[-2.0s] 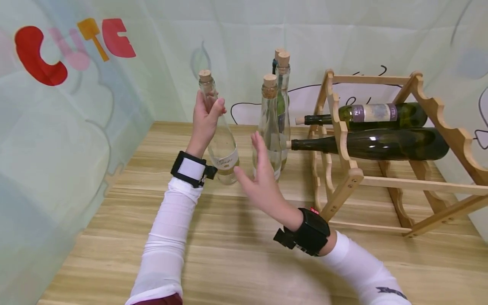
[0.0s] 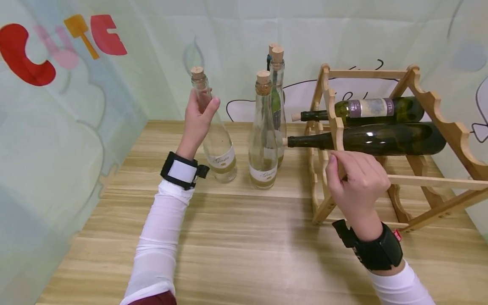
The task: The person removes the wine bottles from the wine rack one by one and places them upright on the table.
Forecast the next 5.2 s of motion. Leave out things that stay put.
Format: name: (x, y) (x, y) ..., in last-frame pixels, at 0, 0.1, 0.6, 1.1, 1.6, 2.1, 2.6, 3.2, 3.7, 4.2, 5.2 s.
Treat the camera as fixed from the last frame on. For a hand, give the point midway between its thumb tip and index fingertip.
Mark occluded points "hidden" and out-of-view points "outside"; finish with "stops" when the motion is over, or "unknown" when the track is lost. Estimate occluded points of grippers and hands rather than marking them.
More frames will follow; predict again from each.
dark green tapered bottle: (381, 140) (381, 140) (381, 140) (381, 140) (381, 140) (379, 138) (373, 138) (351, 139) (353, 141) (344, 138) (334, 135)
clear corked bottle: (263, 141) (263, 141) (263, 141) (263, 141) (263, 141) (263, 141) (263, 141) (253, 141) (255, 141) (253, 141) (246, 139)
clear corked bottle: (278, 114) (278, 114) (278, 114) (278, 114) (278, 114) (278, 114) (274, 111) (268, 110) stops
left hand: (206, 95) (203, 93) (234, 130) (288, 163) (303, 144) (300, 134) (295, 134) (289, 130) (293, 129) (286, 130) (276, 129)

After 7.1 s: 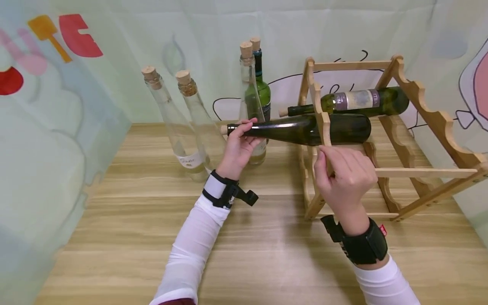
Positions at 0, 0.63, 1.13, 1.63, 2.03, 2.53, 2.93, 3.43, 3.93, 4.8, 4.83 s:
dark green tapered bottle: (307, 130) (297, 130) (287, 130) (279, 130) (271, 131) (261, 131) (247, 136) (240, 140) (227, 149) (226, 181) (226, 180)
clear corked bottle: (181, 136) (169, 135) (162, 133) (150, 127) stops
clear corked bottle: (207, 138) (195, 140) (182, 144) (173, 146) (167, 147) (159, 149) (149, 152) stops
clear corked bottle: (252, 108) (252, 108) (252, 108) (252, 108) (252, 108) (244, 109) (237, 109) stops
left hand: (241, 125) (229, 126) (217, 125) (208, 125) (201, 124) (187, 125) (176, 126) (175, 122) (169, 122) (190, 155) (190, 154)

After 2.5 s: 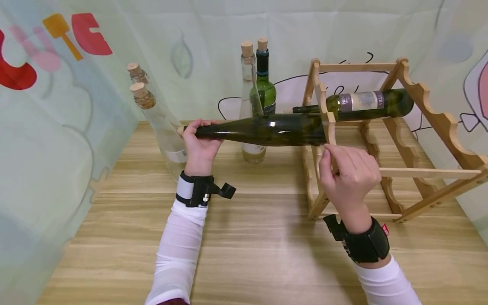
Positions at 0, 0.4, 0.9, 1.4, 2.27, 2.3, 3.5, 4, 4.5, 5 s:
dark green tapered bottle: (267, 130) (252, 135) (246, 138) (234, 147) (233, 177) (233, 176) (221, 171) (224, 166) (218, 159) (215, 151)
clear corked bottle: (169, 144) (160, 147) stops
left hand: (194, 123) (184, 124) (183, 120) (178, 119) (201, 150) (201, 149) (207, 131) (218, 121) (211, 112) (206, 102)
right hand: (318, 147) (318, 147) (318, 147) (304, 161) (246, 191) (245, 191) (226, 187) (220, 181) (215, 175) (213, 166)

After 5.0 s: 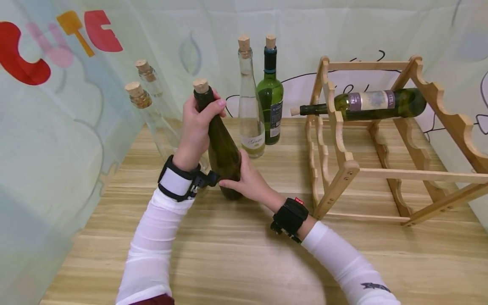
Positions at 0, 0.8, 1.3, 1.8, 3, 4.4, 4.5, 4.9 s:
left hand: (213, 100) (208, 92) (208, 91) (208, 91) (208, 92) (199, 82) (191, 82) (221, 104)
right hand: (218, 163) (215, 155) (215, 154) (221, 153) (320, 160) (334, 153) stops

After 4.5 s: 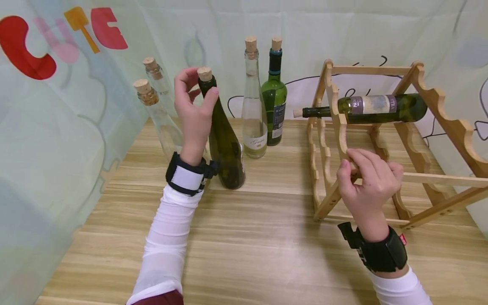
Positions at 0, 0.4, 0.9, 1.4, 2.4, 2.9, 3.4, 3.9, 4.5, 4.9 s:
green bottle with purple label: (371, 106) (371, 106) (371, 106) (371, 106) (370, 105) (370, 106) (371, 105) (363, 106) stops
left hand: (199, 81) (228, 103) (276, 115) (295, 118) (306, 117) (307, 114) (306, 110) (301, 108) stops

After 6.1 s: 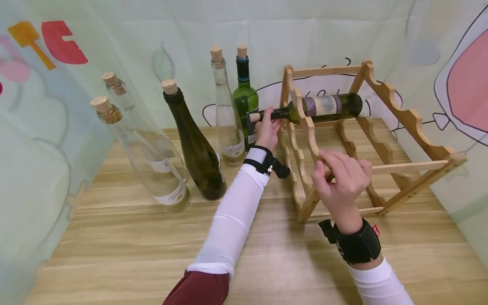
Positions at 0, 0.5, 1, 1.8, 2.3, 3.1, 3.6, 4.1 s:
green bottle with purple label: (314, 108) (313, 108) (299, 106) (287, 108) (280, 108) (272, 106) (265, 103) (260, 101)
clear corked bottle: (228, 117) (228, 117) (228, 117) (207, 120) (201, 119) (197, 115) (193, 109) (193, 109)
left hand: (262, 110) (262, 109) (249, 108) (232, 107) (222, 106) (213, 94) (209, 86) (208, 79)

